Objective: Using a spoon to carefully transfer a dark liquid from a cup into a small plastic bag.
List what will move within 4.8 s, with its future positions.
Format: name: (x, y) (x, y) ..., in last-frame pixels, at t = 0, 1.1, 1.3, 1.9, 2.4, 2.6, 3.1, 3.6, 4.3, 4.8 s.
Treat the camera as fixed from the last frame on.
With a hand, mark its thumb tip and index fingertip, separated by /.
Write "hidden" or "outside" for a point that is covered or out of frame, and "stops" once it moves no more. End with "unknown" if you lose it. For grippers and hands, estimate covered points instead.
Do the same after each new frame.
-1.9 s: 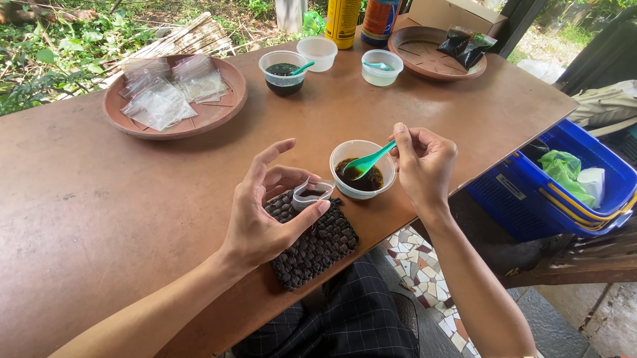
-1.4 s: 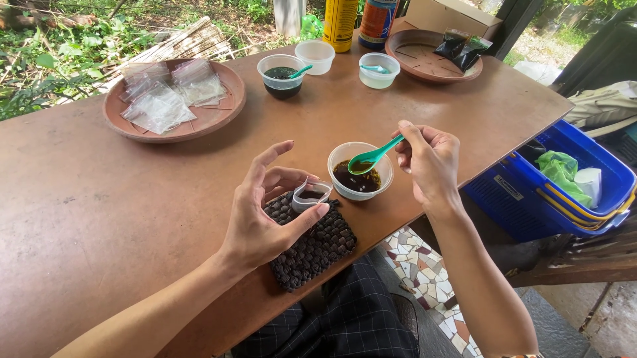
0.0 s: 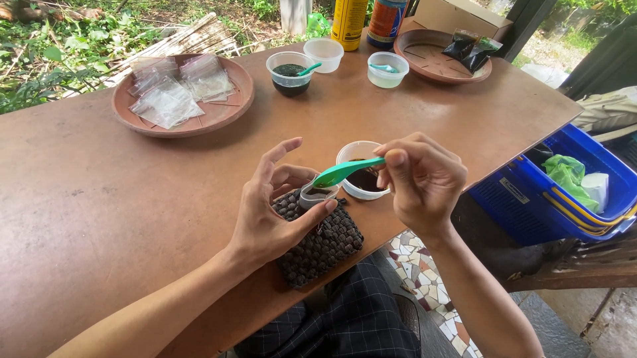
green plastic spoon: (346, 169) (379, 151) (379, 153) (381, 156) (383, 167) (384, 157) (385, 159) (381, 165) (378, 166) (390, 153)
right hand: (391, 154)/(377, 155) (423, 125)/(404, 135) (421, 128)/(403, 136) (424, 128)/(405, 141) (418, 141)/(405, 154) (418, 139)/(406, 145) (426, 133)/(409, 145) (417, 134)/(403, 147) (406, 129)/(395, 149) (421, 118)/(408, 138)

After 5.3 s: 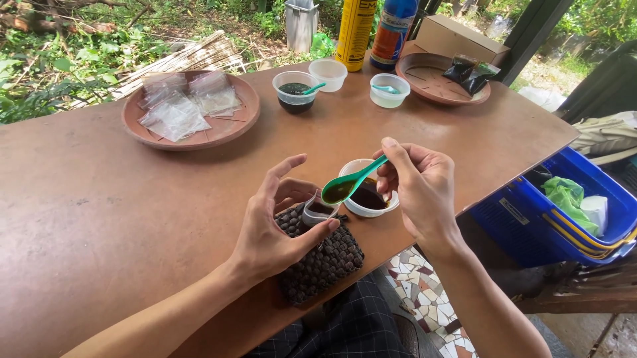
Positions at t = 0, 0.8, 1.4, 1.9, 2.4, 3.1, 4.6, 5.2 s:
green plastic spoon: (353, 180) (348, 190) (383, 177) (385, 180) (383, 180) (379, 185) stops
left hand: (335, 223)/(305, 155) (332, 222)/(302, 157) (333, 218)/(304, 157) (333, 216)/(304, 157) (332, 213)/(306, 161) (331, 217)/(303, 158) (305, 202)/(300, 160) (287, 193)/(300, 162)
right hand: (387, 139)/(373, 162) (389, 184)/(379, 181) (417, 145)/(404, 162) (414, 145)/(400, 166) (419, 150)/(404, 164) (398, 157)/(396, 163) (311, 226)/(328, 217) (320, 223)/(339, 210)

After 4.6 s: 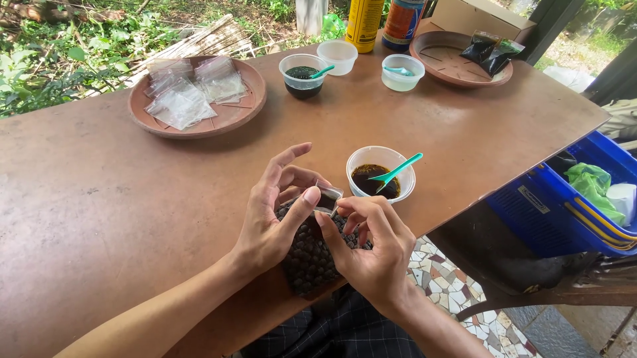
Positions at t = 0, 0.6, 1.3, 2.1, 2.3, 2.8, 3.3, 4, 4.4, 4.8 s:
small clear zip bag of dark liquid: (325, 205) (322, 211) (328, 211) (331, 213) (330, 214) (332, 215) (326, 216) (325, 217) (324, 220) (323, 223)
left hand: (314, 191)/(309, 148) (296, 182)/(309, 150) (312, 185)/(303, 147) (318, 190)/(300, 147) (316, 189)/(298, 146) (317, 193)/(296, 148) (301, 200)/(303, 186) (305, 201)/(306, 204) (304, 209)/(302, 212) (302, 210)/(302, 213)
right hand: (320, 217)/(338, 207) (330, 213)/(349, 200) (348, 209)/(360, 199) (352, 210)/(369, 203) (351, 207)/(366, 202) (347, 203)/(365, 199) (342, 203)/(361, 193) (340, 201)/(361, 192) (341, 205)/(364, 195) (340, 210)/(360, 195)

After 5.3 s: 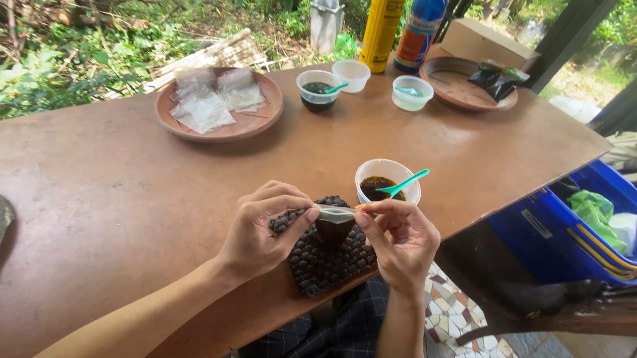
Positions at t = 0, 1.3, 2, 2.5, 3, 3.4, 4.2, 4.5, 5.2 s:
left hand: (315, 211)/(314, 215) (319, 210)/(319, 208) (320, 214)/(321, 211) stops
right hand: (355, 216)/(369, 207) (369, 218)/(376, 208) (359, 217)/(371, 205) (362, 221)/(377, 210) (366, 221)/(385, 210) stops

